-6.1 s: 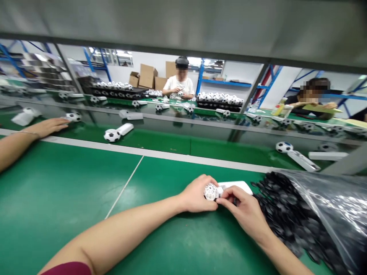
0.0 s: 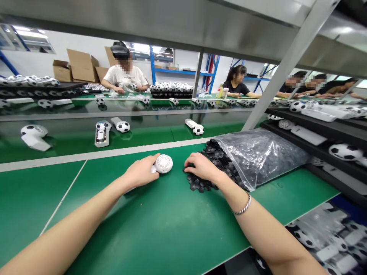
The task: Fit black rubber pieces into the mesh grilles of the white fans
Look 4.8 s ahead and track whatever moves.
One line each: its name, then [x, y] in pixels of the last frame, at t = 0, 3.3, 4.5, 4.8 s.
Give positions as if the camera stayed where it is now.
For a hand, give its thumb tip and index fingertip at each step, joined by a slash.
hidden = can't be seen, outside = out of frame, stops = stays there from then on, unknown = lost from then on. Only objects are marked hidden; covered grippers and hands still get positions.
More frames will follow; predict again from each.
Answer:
white handheld soccer-ball fan: [158, 166] [163, 170] stops
left hand: [154, 174]/[160, 155] [169, 173]/[168, 160] [171, 177]/[170, 160] [172, 176]/[170, 161]
right hand: [185, 170]/[186, 168] [177, 164]/[176, 162] [172, 174]/[171, 159] [170, 173]/[169, 160]

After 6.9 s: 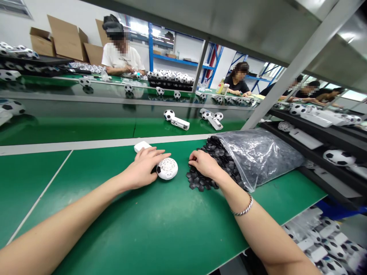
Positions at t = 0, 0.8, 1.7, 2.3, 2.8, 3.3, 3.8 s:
left hand: [155, 171]/[171, 155] [173, 179]/[171, 157] [169, 179]/[176, 159] [164, 180]/[176, 160] [171, 181]/[175, 160] [172, 180]/[175, 162] [169, 177]/[174, 160]
right hand: [191, 162]/[191, 162] [171, 173]/[167, 168] [191, 166]/[191, 165] [187, 160]/[178, 163] [181, 161]/[178, 160] [172, 174]/[172, 174] [169, 175]/[176, 170]

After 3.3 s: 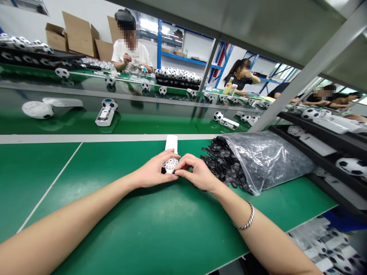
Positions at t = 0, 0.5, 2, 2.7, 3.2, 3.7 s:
white handheld soccer-ball fan: [171, 158] [172, 158] [175, 160] [173, 160] [169, 157] [107, 96]
left hand: [177, 178]/[180, 160] [174, 174]/[179, 158] [167, 172]/[173, 154] [170, 172]/[175, 156] [169, 173]/[175, 159] [118, 114]/[106, 107]
right hand: [177, 172]/[177, 171] [174, 172]/[181, 168] [188, 168]/[187, 169] [173, 168]/[173, 169] stops

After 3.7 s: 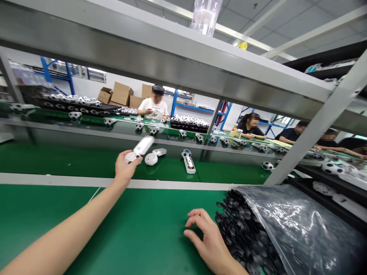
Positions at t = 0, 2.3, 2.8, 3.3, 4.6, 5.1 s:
white handheld soccer-ball fan: [138, 150] [183, 164] stops
white handheld soccer-ball fan: [155, 157] hidden [183, 218] [177, 219] [191, 228] [189, 226]
right hand: [190, 232]/[189, 231] [220, 227]/[220, 207] [213, 191]/[218, 185] unknown

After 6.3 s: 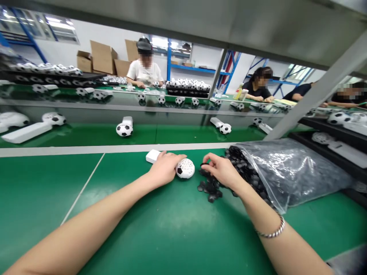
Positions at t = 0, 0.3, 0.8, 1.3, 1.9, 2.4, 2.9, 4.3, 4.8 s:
white handheld soccer-ball fan: [179, 166] [179, 165] [179, 165] [179, 164] [179, 164] [185, 163] stops
left hand: [173, 167]/[187, 157] [173, 166]/[186, 158] [172, 167]/[187, 158] [190, 180]/[188, 160] [189, 182]/[187, 161] [187, 181]/[194, 161] [189, 181]/[193, 161] [188, 177]/[191, 161] [187, 178]/[191, 159]
right hand: [204, 167]/[203, 165] [202, 170]/[203, 171] [198, 168]/[196, 167] [190, 173]/[188, 169] [203, 172]/[205, 171] [205, 174]/[203, 171] [202, 174]/[200, 176] [187, 172]/[187, 167] [187, 172]/[188, 166]

